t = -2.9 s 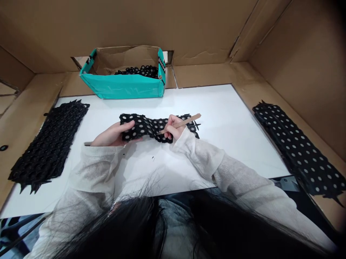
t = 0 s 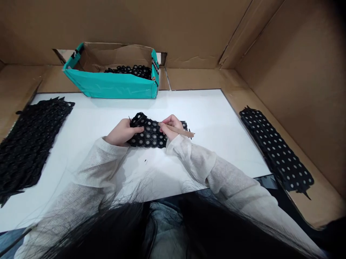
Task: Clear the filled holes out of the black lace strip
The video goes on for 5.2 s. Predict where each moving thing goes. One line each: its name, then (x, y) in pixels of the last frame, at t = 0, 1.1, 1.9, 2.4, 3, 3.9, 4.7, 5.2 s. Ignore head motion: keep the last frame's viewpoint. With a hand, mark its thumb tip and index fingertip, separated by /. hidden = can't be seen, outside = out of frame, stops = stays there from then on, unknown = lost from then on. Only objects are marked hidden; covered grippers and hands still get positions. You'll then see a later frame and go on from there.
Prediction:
black perforated lace strip: (152, 133) (150, 136) (148, 139) (146, 139) (149, 139) (150, 137) stops
thin tan-handled pick tool: (177, 130) (176, 133) (170, 134) (165, 132) (173, 136) (179, 129) (175, 141) (177, 132)
left hand: (147, 129)/(143, 128) (144, 120)/(141, 115) (146, 129)/(143, 126) (146, 128)/(145, 125) (146, 136)/(139, 136) (144, 133)/(139, 132) (146, 141)/(141, 140) (144, 136)/(141, 136)
right hand: (160, 122)/(165, 124) (158, 125)/(162, 127) (154, 128)/(159, 130) (152, 126)/(156, 128) (156, 135)/(161, 135) (158, 126)/(165, 129) (156, 140)/(162, 140) (156, 129)/(163, 131)

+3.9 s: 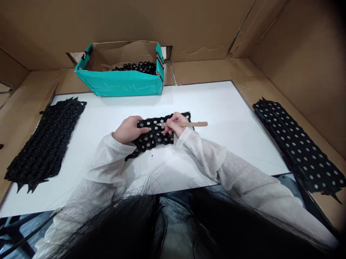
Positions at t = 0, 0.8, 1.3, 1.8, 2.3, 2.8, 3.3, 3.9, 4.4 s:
thin tan-handled pick tool: (185, 124) (181, 137) (183, 127) (183, 130) (181, 136) (181, 135) (175, 142) (183, 126) (187, 126)
left hand: (150, 128)/(145, 128) (152, 137)/(146, 136) (150, 132)/(147, 132) (148, 143)/(146, 141) (147, 142)/(146, 140) (148, 141)/(147, 140) (148, 140)/(147, 139) (148, 138)/(148, 128) (152, 123)/(152, 123)
right hand: (163, 122)/(170, 125) (162, 136)/(167, 136) (161, 125)/(169, 127) (164, 133)/(169, 130) (162, 139)/(167, 137) (162, 138)/(166, 136) (157, 140)/(161, 140) (162, 123)/(169, 126) (165, 122)/(171, 122)

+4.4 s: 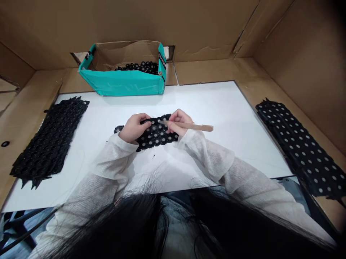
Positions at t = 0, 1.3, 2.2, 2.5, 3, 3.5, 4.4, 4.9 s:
black perforated lace strip: (156, 134) (154, 137) (156, 136) (157, 136) (160, 136) (159, 135) (160, 126) (163, 125)
thin tan-handled pick tool: (188, 126) (166, 129) (181, 127) (181, 120) (184, 122) (182, 125) (182, 131) (191, 117)
left hand: (153, 123)/(153, 123) (156, 125)/(155, 123) (157, 130)/(151, 132) (156, 130)/(152, 130) (159, 141)/(153, 140) (157, 137)/(152, 138) (156, 124)/(153, 123) (160, 130)/(155, 130)
right hand: (166, 122)/(172, 122) (159, 125)/(161, 126) (162, 130)/(167, 130) (164, 126)/(169, 125) (167, 133)/(172, 131) (164, 135)/(170, 133) (164, 129)/(169, 131) (171, 121)/(176, 122)

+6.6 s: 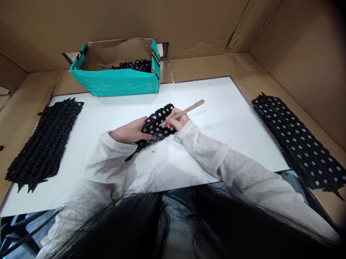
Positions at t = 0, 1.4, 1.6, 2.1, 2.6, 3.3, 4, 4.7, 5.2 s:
black perforated lace strip: (156, 127) (164, 137) stops
thin tan-handled pick tool: (182, 113) (200, 119) (197, 127) (193, 130) (205, 115) (199, 122) (201, 126) (197, 127) (191, 122)
left hand: (153, 137)/(156, 125) (167, 125)/(166, 122) (168, 124)/(165, 123) (167, 124)/(167, 123) (168, 124)/(166, 122) (169, 130)/(165, 131) (169, 130)/(164, 130) (169, 130)/(165, 129) (165, 129)/(160, 124)
right hand: (162, 118)/(169, 119) (185, 107)/(177, 111) (178, 118)/(183, 120) (175, 126)/(181, 126) (182, 112)/(188, 116) (177, 125)/(184, 128) (178, 125)/(186, 129) (175, 128)/(181, 131) (174, 125)/(174, 127)

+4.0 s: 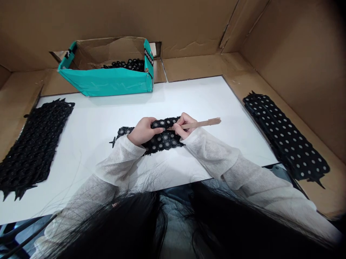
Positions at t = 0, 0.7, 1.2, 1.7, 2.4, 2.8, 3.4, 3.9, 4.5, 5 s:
black perforated lace strip: (160, 137) (162, 138) (162, 136) (163, 137) (161, 136) (161, 132) (157, 129) (157, 127) (159, 125) (141, 132)
thin tan-handled pick tool: (195, 124) (191, 126) (186, 121) (183, 131) (187, 120) (192, 116) (189, 125) (185, 131) (174, 141) (201, 120)
left hand: (164, 129)/(159, 130) (164, 129)/(160, 129) (160, 128)/(155, 124) (162, 128)/(159, 128) (162, 133)/(156, 137) (156, 128)/(152, 133) (157, 132)/(154, 130) (156, 130)/(153, 127) (156, 129)/(156, 128) (147, 131)/(149, 125)
right hand: (173, 124)/(180, 128) (170, 127)/(176, 130) (169, 124)/(169, 126) (171, 131)/(173, 131) (175, 115)/(170, 124) (192, 105)/(183, 119) (174, 117)/(182, 123) (172, 125)/(179, 129) (163, 127)/(165, 131) (197, 108)/(185, 112)

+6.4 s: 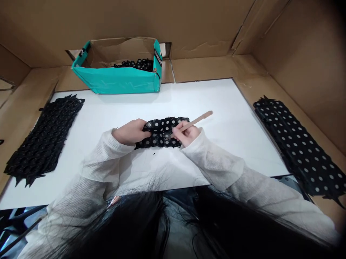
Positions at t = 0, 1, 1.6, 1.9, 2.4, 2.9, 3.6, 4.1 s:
thin tan-handled pick tool: (191, 124) (184, 136) (199, 125) (194, 132) (191, 136) (185, 138) (195, 140) (192, 141)
left hand: (150, 135)/(148, 136) (161, 141)/(161, 140) (161, 128)/(158, 118) (165, 124)/(163, 120) (165, 123)/(166, 121) (166, 124)/(167, 122) (167, 130)/(163, 129) (166, 130)/(159, 131)
right hand: (173, 128)/(177, 133) (167, 136)/(174, 138) (180, 118)/(183, 121) (177, 123)/(181, 124) (176, 127)/(179, 129) (172, 128)/(174, 129) (178, 134)/(181, 135) (176, 133)/(178, 135)

